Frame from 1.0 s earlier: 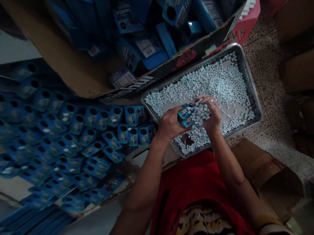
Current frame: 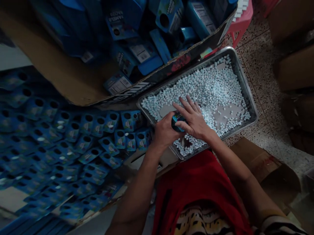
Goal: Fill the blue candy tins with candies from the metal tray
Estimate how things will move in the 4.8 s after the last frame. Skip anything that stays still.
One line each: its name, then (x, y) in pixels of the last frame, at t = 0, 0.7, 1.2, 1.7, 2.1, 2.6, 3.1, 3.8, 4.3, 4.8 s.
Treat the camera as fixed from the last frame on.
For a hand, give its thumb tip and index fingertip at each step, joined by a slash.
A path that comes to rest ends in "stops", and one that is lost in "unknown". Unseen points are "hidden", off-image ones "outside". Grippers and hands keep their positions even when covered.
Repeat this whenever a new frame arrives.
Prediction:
pair of blue candy tins: (179, 122) (200, 104) (189, 116) (187, 118) (175, 119) (191, 110) (185, 119) (177, 117) (186, 108) (193, 117)
left hand: (183, 128)/(177, 115) (203, 112)/(201, 91) (192, 126)/(189, 108) (189, 128)/(185, 113) (184, 121)/(170, 110) (199, 114)/(184, 105) (185, 128)/(181, 111) (189, 125)/(179, 110) (191, 119)/(184, 98) (197, 127)/(193, 107)
right hand: (172, 126)/(171, 106) (215, 90)/(212, 84) (219, 94)/(212, 100) (189, 99)/(180, 100) (215, 120)/(217, 111) (209, 111)/(206, 109) (193, 108)/(188, 108) (173, 130)/(178, 107) (202, 80)/(206, 70) (210, 94)/(202, 98)

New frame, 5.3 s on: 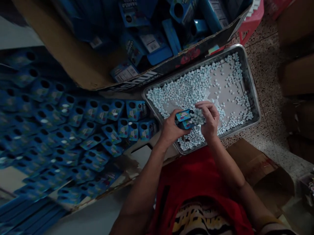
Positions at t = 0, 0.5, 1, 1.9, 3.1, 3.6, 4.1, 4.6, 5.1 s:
pair of blue candy tins: (186, 119) (176, 116) (187, 115) (182, 137) (92, 181) (99, 179) (105, 176) stops
blue candy tin: hidden hidden hidden hidden hidden outside (138, 59) (159, 106) (185, 117)
blue candy tin: hidden hidden hidden hidden hidden outside (154, 4) (201, 101) (201, 120)
left hand: (190, 129)/(184, 113) (187, 124)/(180, 109) (188, 121)/(185, 107) (190, 149)/(180, 128) (116, 166)/(97, 171) (113, 19)/(94, 10) unknown
right hand: (202, 106)/(195, 108) (177, 121)/(175, 107) (206, 121)/(204, 113) (193, 136)/(186, 120) (190, 121)/(186, 113) outside (163, 0)/outside (206, 109)/(206, 105) (205, 126)/(207, 122)

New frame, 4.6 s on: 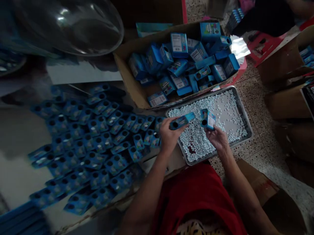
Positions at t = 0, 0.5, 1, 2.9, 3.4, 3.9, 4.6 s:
blue candy tin: (182, 121) (196, 130) (199, 133) (190, 117) (200, 123) (193, 118) (194, 121)
blue candy tin: (208, 119) (207, 133) (207, 134) (190, 122) (195, 128) (193, 125) (195, 127)
left hand: (186, 124)/(176, 120) (197, 131)/(194, 124) (203, 141)/(195, 130) (195, 122)/(189, 115) (195, 125)/(199, 123) (200, 131)/(190, 117) (198, 133)/(194, 120)
right hand: (211, 125)/(210, 122) (210, 137)/(211, 135) (212, 135)/(209, 133) (202, 141)/(211, 139) (207, 132)/(209, 125) (213, 124)/(206, 121) (202, 111)/(200, 114)

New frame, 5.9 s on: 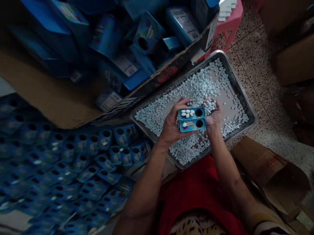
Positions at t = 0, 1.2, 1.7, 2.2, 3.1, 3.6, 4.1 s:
blue candy tin: (191, 114) (162, 131) (173, 112) (171, 117) (167, 125) (151, 115) (175, 115)
blue candy tin: (192, 125) (169, 138) (182, 117) (179, 121) (172, 130) (161, 119) (184, 120)
left hand: (199, 129)/(189, 108) (178, 135)/(157, 129) (191, 110)/(186, 106) unknown
right hand: (215, 99)/(212, 101) (202, 89)/(201, 77) (188, 105)/(185, 102) (211, 107)/(204, 110) (162, 135)/(165, 112) (200, 130)/(208, 120) (205, 117)/(200, 114)

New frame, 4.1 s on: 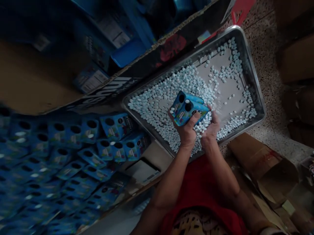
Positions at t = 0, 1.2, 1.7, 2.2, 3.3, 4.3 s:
blue candy tin: (180, 104) (163, 120) (157, 101) (171, 109) (171, 118) (161, 139)
blue candy tin: (189, 112) (168, 127) (169, 107) (179, 120) (177, 129) (170, 152)
left hand: (196, 112)/(183, 103) (177, 126)/(160, 116) (178, 104)/(160, 98) (188, 119)/(164, 103) (177, 128)/(171, 117) (179, 166)/(157, 133)
right hand: (212, 110)/(206, 106) (161, 139)/(163, 113) (195, 87)/(195, 75) (202, 108)/(193, 113) (203, 127)/(202, 121) (196, 129)/(194, 123)

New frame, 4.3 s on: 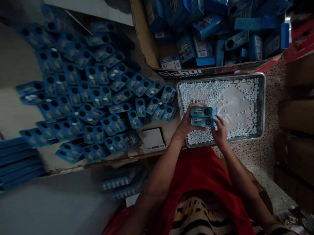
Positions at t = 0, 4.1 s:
left hand: (206, 131)/(198, 108) (167, 132)/(161, 123)
right hand: (211, 124)/(210, 119) (185, 96)/(182, 94)

